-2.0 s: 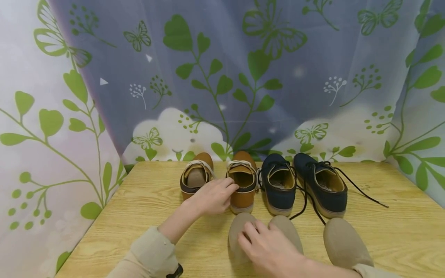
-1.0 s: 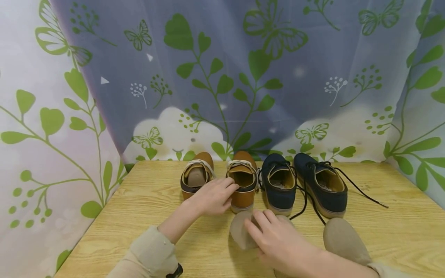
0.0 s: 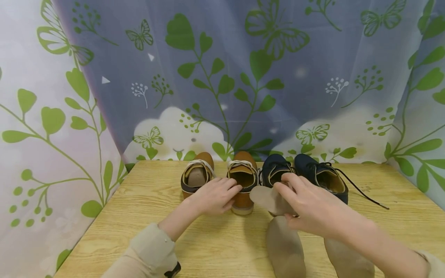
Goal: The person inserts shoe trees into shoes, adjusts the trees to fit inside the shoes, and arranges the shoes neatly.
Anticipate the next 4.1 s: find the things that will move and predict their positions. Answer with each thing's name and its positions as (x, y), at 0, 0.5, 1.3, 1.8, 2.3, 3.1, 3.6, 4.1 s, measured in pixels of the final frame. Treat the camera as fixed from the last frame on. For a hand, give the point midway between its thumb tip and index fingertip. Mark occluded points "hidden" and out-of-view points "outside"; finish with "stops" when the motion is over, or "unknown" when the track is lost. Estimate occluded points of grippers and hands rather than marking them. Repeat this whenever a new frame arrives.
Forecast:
beige shoe tree insert: (272, 200) (275, 183) (268, 167) (260, 167) (253, 171) (244, 173) (241, 173) (240, 172)
right hand: (279, 197) (283, 181) (273, 163) (267, 164) (258, 167) (248, 170) (244, 170) (242, 169)

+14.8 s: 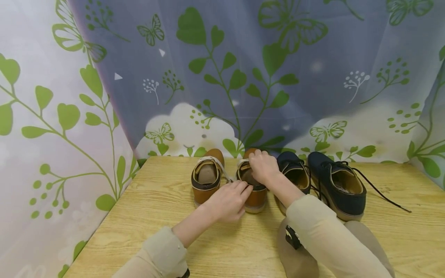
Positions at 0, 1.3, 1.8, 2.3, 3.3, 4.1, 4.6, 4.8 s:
left hand: (248, 192) (248, 191) (251, 190) (258, 189) (282, 188) (290, 192) stops
right hand: (252, 165) (251, 168) (258, 169) (273, 168) (303, 198) (305, 225) (298, 251) (297, 259)

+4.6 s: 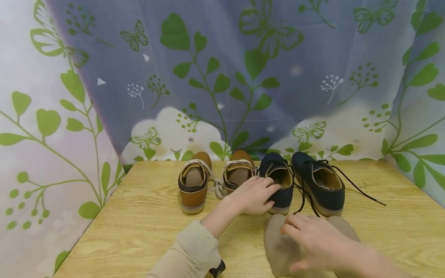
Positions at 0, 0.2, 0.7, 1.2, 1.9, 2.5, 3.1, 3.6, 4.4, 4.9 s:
beige shoe tree insert: (282, 246) (282, 246) (281, 245) (281, 245) (281, 245) (280, 244) (279, 239) (280, 234) (294, 224) (309, 209)
right hand: (281, 247) (281, 255) (280, 255) (281, 254) (282, 254) (282, 249) (282, 238) (282, 229) (300, 218) (316, 204)

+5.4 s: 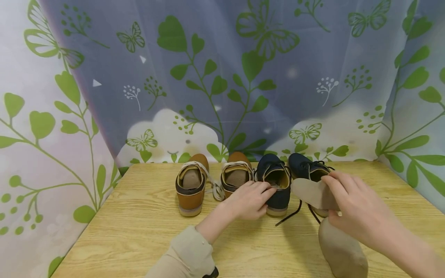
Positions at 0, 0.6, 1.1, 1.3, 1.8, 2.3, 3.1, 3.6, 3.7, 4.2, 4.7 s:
beige shoe tree insert: (316, 194) (316, 182) (304, 177) (300, 176) (292, 175) (284, 174) (281, 172) (279, 172) stops
right hand: (323, 192) (322, 180) (309, 174) (303, 173) (295, 170) (287, 169) (283, 167) (281, 168) (281, 168) stops

